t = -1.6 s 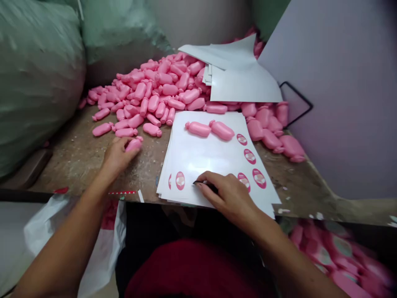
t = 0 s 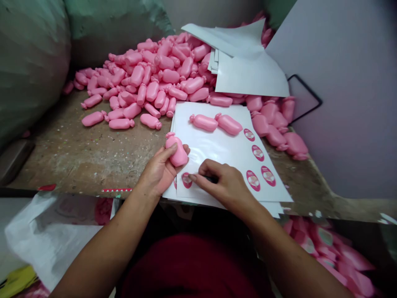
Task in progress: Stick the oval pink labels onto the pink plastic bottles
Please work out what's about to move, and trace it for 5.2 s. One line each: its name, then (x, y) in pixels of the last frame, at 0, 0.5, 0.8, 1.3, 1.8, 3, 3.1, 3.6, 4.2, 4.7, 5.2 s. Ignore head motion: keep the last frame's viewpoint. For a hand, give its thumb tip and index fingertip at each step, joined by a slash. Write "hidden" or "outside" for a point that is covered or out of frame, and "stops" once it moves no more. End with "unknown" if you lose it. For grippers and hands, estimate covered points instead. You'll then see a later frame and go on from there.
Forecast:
pink plastic bottle: (176, 151) (200, 175) (200, 176) (200, 175) (204, 177) hidden hidden hidden hidden hidden hidden
pink plastic bottle: (120, 124) (120, 124) (120, 124) (120, 124) (120, 124) (119, 122) (125, 122) (246, 181) (234, 199) stops
oval pink label: (187, 180) (215, 187) (215, 186) (213, 183) (212, 181) hidden hidden hidden hidden hidden hidden
black pen-like blade tool: (210, 178) (240, 179) (239, 178) (238, 177) (246, 168) hidden hidden (275, 174) (255, 180) stops
white label backing sheet: (221, 152) (221, 152) (221, 152) (221, 152) (221, 152) (221, 152) (221, 152) (216, 153) (212, 151) stops
left hand: (178, 145)/(178, 139) (194, 150)/(207, 156) (186, 148)/(210, 157) (187, 152)/(208, 157) (216, 182)/(209, 161) (126, 124)/(130, 123) (124, 124)/(127, 123) (238, 183)/(242, 176) (216, 196)/(236, 190) (211, 195)/(234, 188) (214, 193)/(235, 187)
right hand: (193, 174)/(203, 179) (210, 174)/(220, 181) (211, 173)/(218, 181) (210, 170)/(218, 179) (222, 161)/(230, 169) unknown

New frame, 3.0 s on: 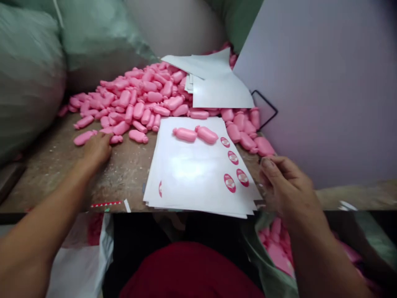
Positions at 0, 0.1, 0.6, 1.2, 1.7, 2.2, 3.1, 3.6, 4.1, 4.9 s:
pink plastic bottle: (114, 139) (119, 138) (221, 182) (218, 200) (216, 200) (216, 199) (215, 198) (201, 155) (217, 172) (221, 184)
oval pink label: (230, 183) (230, 183) (230, 183) (230, 183) (230, 183) (230, 183) (222, 182) (225, 182) (255, 183) (247, 192)
black pen-like blade tool: hidden hidden (248, 175) (237, 183) (235, 182) (236, 184) (235, 184) (238, 183) (260, 183) (251, 185)
left hand: (120, 140)/(124, 139) (118, 141)/(121, 140) (215, 186)/(219, 179) (202, 201)/(220, 193) (199, 199)/(218, 191) (201, 198)/(218, 191) (202, 200)/(218, 192) (204, 151)/(203, 157) (211, 159)/(216, 159) (203, 160)/(224, 170)

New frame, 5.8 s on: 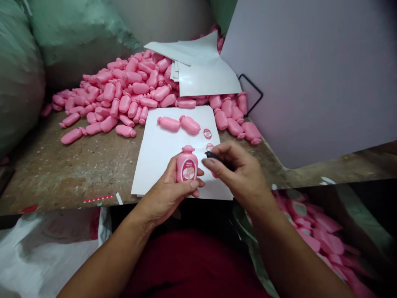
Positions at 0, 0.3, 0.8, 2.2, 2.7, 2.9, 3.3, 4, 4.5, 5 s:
pink plastic bottle: (187, 166) (183, 175) hidden hidden hidden hidden hidden hidden hidden hidden
pink plastic bottle: (125, 131) (125, 131) (125, 131) (211, 180) (211, 181) (211, 181) (197, 160) (191, 155) (178, 162) (180, 165)
oval pink label: hidden hidden (214, 169) (214, 169) (214, 169) (214, 169) (214, 172) (220, 171) (197, 176) (202, 178)
black pen-like blade tool: (218, 160) (209, 157) (224, 155) (229, 165) (229, 166) (229, 164) (230, 165) (252, 163) (225, 168) (230, 178)
left hand: (203, 180)/(193, 155) (195, 194)/(188, 159) (66, 213)/(69, 200) (202, 183)/(218, 173) (203, 183)/(217, 173) (201, 183)/(219, 175) (206, 163)/(207, 158) (213, 159)/(207, 152) (202, 163)/(189, 154) (201, 164)/(190, 153)
right hand: (202, 159)/(210, 160) (192, 160)/(198, 160) (209, 156)/(212, 158) (224, 162)/(222, 165) (223, 162)/(220, 165) (222, 162)/(219, 165) (223, 163)/(222, 164) (232, 159)/(244, 169) (221, 164)/(217, 168) (209, 172)/(214, 181)

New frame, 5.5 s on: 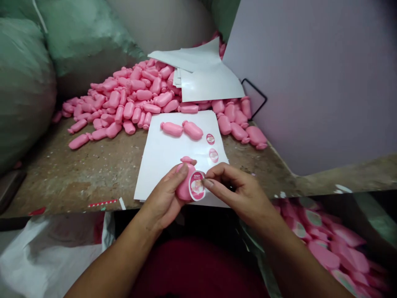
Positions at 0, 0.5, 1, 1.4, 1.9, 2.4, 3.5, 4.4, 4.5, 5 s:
pink plastic bottle: (187, 180) (187, 180) (188, 179) (189, 176) (191, 178) (128, 197) hidden hidden hidden hidden
pink plastic bottle: (129, 127) (129, 127) (129, 127) (129, 127) (129, 127) (129, 127) (138, 134) (214, 167) (214, 168) (213, 178)
oval pink label: (197, 185) (191, 183) (191, 183) (193, 180) (195, 182) (129, 204) hidden hidden hidden hidden
black pen-like blade tool: (226, 185) (218, 183) (219, 182) (219, 180) (219, 170) (223, 160) (235, 156) (231, 151) (234, 149) (231, 155)
left hand: (187, 161)/(195, 164) (170, 155)/(192, 161) (173, 156)/(192, 160) (200, 170)/(195, 162) (210, 199)/(193, 159) (136, 207)/(140, 190) (146, 138)/(141, 135) (203, 169)/(217, 165) (202, 170)/(217, 165) (199, 180)/(218, 171)
right hand: (203, 181)/(207, 185) (196, 178)/(200, 182) (196, 177)/(201, 182) (198, 178)/(200, 181) (202, 174)/(207, 167) (204, 161)/(209, 163) (229, 155)/(225, 156) (223, 148)/(220, 152) (226, 146)/(223, 150) (225, 155)/(220, 154)

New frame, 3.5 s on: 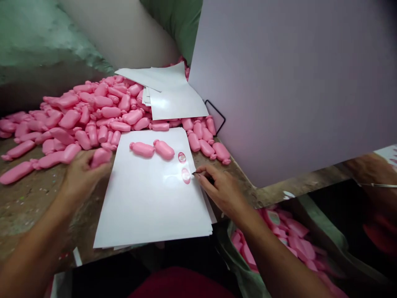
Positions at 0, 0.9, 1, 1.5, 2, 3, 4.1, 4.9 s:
pink plastic bottle: (100, 157) (186, 186) (186, 187) (185, 201) (188, 220) (182, 211) (144, 222) (146, 223)
oval pink label: (186, 175) (186, 175) (186, 175) (186, 175) (186, 175) (201, 158) (183, 209) (172, 217)
black pen-like blade tool: (205, 175) (201, 170) (203, 168) (201, 174) (203, 192) (225, 168) (208, 196) (195, 200)
left hand: (111, 162)/(106, 158) (175, 193)/(190, 185) (174, 194)/(189, 185) (171, 206)/(190, 193) (173, 225)/(189, 215) (180, 222)/(191, 202) (148, 204)/(155, 193) (147, 199)/(154, 191)
right hand: (199, 175)/(196, 176) (193, 167)/(191, 171) (195, 166)/(194, 169) (196, 174)/(191, 173) (197, 189)/(191, 188) (213, 165)/(203, 158) (184, 202)/(186, 201) (174, 207)/(182, 190)

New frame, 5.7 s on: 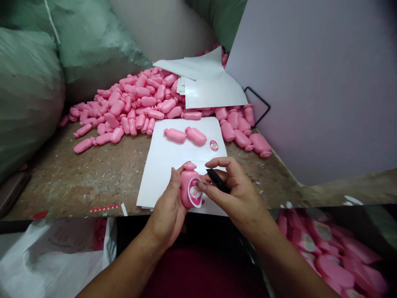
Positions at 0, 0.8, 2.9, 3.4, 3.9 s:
pink plastic bottle: (176, 135) (176, 135) (176, 135) (176, 138) (209, 170)
black pen-like blade tool: (218, 180) (216, 181) hidden (251, 170) (227, 157)
left hand: (175, 164)/(195, 165) (177, 168)/(193, 166) (77, 206)/(71, 195) (181, 135)/(181, 136) (209, 172)/(214, 163)

